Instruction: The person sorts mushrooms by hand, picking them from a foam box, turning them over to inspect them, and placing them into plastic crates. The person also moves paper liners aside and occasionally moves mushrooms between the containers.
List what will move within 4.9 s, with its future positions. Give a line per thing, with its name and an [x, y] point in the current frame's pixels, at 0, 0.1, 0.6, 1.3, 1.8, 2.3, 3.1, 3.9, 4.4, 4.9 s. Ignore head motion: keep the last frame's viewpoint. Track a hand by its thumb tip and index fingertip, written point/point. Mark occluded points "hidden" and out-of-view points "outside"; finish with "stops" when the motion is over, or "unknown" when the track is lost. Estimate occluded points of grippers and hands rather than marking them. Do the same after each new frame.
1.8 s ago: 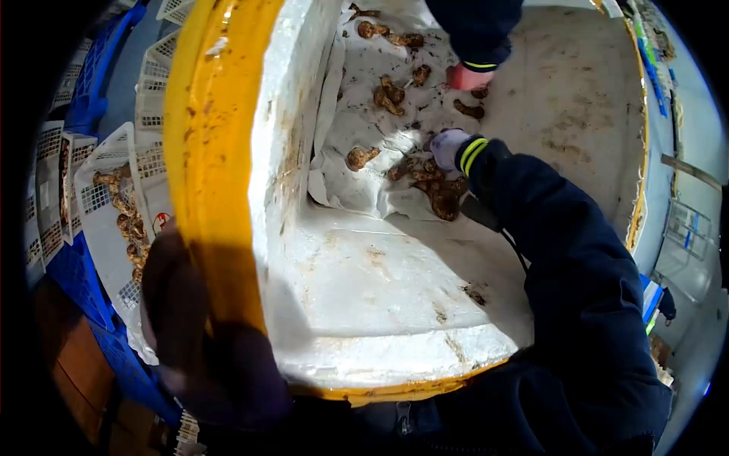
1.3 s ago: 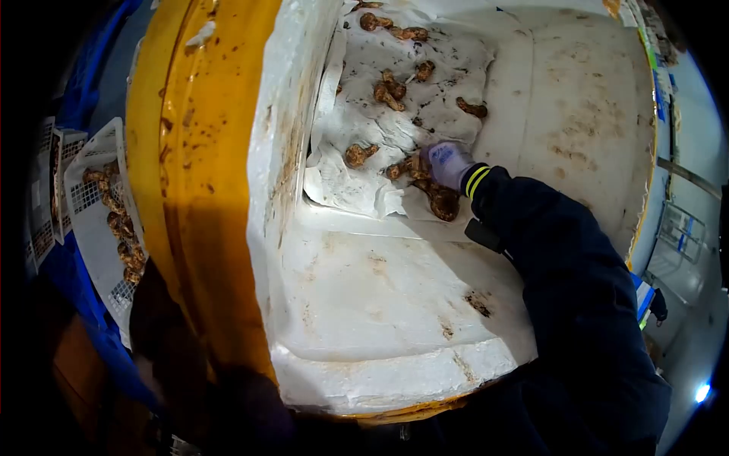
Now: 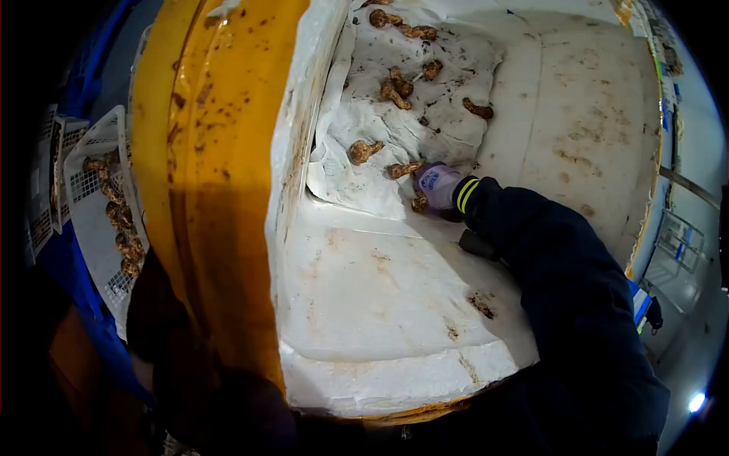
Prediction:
large open-cap mushroom: hidden hidden hidden [465, 184] outside outside outside hidden hidden hidden
round-capped brown mushroom: hidden hidden hidden hidden hidden hidden [506, 450] outside outside outside
pale-stemmed brown mushroom: hidden hidden hidden hidden hidden outside [550, 444] outside [506, 433] outside
left hand: [290, 399]/[213, 275] [293, 400]/[215, 278] [303, 407]/[217, 283] [235, 367]/[182, 288] outside outside [249, 447]/[260, 431] outside outside outside
right hand: [432, 194]/[429, 188] [434, 194]/[431, 189] [430, 199]/[433, 193] [459, 157]/[465, 153] unknown

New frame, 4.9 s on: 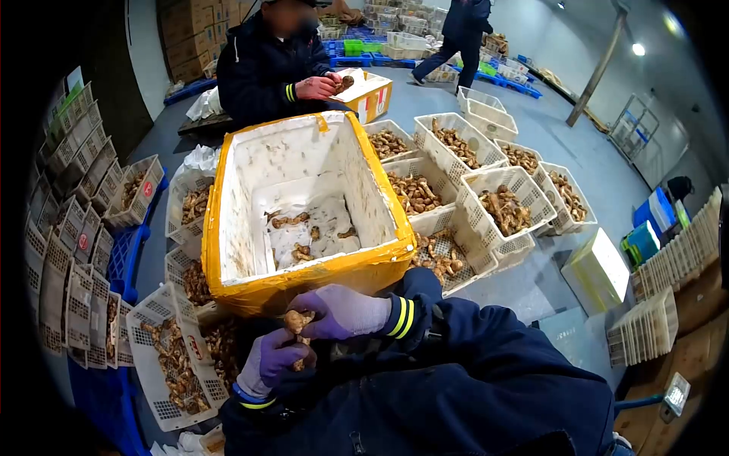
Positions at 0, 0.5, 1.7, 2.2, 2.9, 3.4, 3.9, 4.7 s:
round-capped brown mushroom: [301, 351] [273, 303] [262, 302] [246, 308] [208, 391] [207, 391] [212, 389] [282, 268]
pale-stemmed brown mushroom: [298, 323] [301, 280] [294, 271] [268, 299] [264, 298] [261, 305] [265, 305] [306, 298]
left hand: [306, 353]/[312, 349] [255, 315]/[275, 300] [259, 318]/[262, 298] [262, 313]/[268, 295] [208, 386]/[212, 380] [216, 389]/[202, 389] [216, 390]/[217, 377] [295, 287]/[293, 268]
right hand: [308, 336]/[292, 315] [298, 297]/[297, 272] [299, 298]/[299, 282] [283, 317]/[279, 288] [275, 315]/[271, 302] [273, 321]/[269, 308] [275, 320]/[272, 309] [320, 317]/[312, 297]

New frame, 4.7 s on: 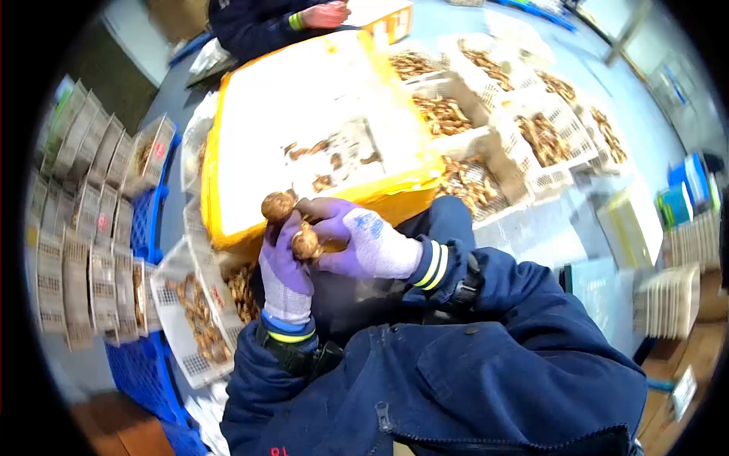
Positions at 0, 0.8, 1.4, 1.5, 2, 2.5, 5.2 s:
pale-stemmed brown mushroom: [306, 243] [473, 132] [332, 180] [296, 203] [211, 299] [244, 389] hidden
short thick brown mushroom: [322, 182] [322, 182] [322, 182] [322, 182] [322, 182] hidden [319, 224]
left hand: [294, 229]/[294, 206] [332, 190]/[337, 182] [334, 204]/[342, 194] [311, 215]/[321, 209] [216, 300]/[221, 290] [246, 385]/[248, 381] unknown
right hand: [323, 264]/[314, 240] [471, 149]/[469, 142] [349, 208]/[348, 190] [324, 227]/[316, 203] [336, 187]/[335, 178] [337, 185]/[337, 180] [321, 224]/[308, 220]

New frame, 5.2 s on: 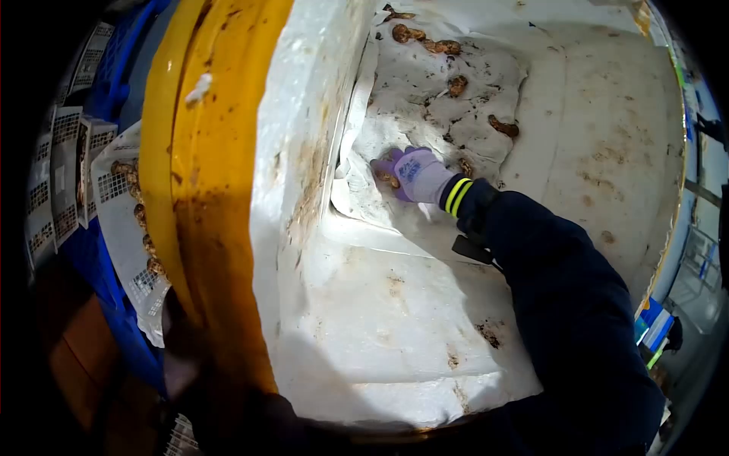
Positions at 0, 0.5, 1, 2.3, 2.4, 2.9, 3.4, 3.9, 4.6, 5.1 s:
short thick brown mushroom: [388, 178] [399, 146] outside outside outside [357, 428] hidden hidden hidden hidden
small brown mushroom: hidden [420, 159] outside outside outside outside hidden hidden hidden hidden
slender brown mushroom: hidden [436, 160] outside hidden hidden outside outside outside hidden hidden
right hand: [396, 187]/[376, 163] [405, 147]/[386, 144] unknown

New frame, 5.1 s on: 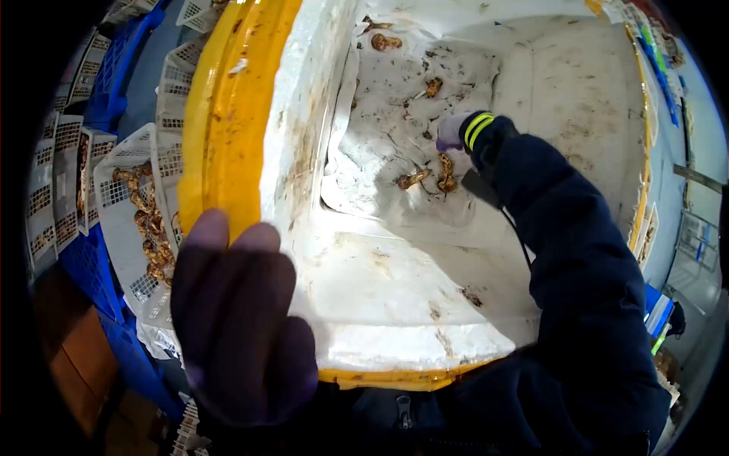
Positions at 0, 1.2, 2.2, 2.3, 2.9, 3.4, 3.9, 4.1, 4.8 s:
small thin-stemmed mushroom: [412, 179] [408, 176] hidden hidden [460, 101] outside [296, 449] [249, 375] hidden
long thick brown mushroom: [447, 173] hidden hidden hidden hidden outside outside outside outside
curved dark brown mushroom: [480, 121] [480, 121] [466, 120] [466, 118] [475, 112] outside outside outside outside
left hand: [299, 330]/[278, 278] [296, 332]/[268, 258] [280, 317]/[259, 259] [276, 310]/[255, 255] [284, 326]/[255, 247] outside/[286, 446] outside/[292, 430] [260, 381]/[236, 358] outside/[328, 448]
right hand: [443, 147]/[449, 144] [420, 188]/[414, 166] [472, 124]/[474, 118] [473, 124]/[475, 117] [467, 114]/[469, 109] outside outside outside outside

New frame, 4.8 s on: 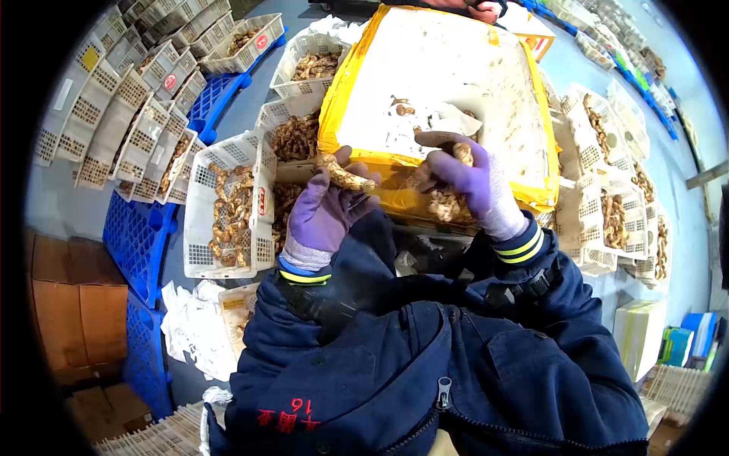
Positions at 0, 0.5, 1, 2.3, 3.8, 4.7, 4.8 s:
long thick brown mushroom: [451, 188] [431, 192] [390, 165] [333, 175] [576, 175] hidden hidden
curved dark brown mushroom: [345, 176] [326, 186] [337, 199] hidden hidden hidden hidden
left hand: [315, 173]/[348, 153] [334, 188]/[330, 160] [353, 192]/[360, 175] [335, 177]/[351, 171] [404, 121]/[399, 115] stops
right hand: [430, 164]/[420, 144] [434, 163]/[422, 167] [401, 178]/[390, 153] [399, 177]/[400, 154] [573, 190]/[565, 187] [576, 136]/[568, 140] [586, 112]/[579, 109]

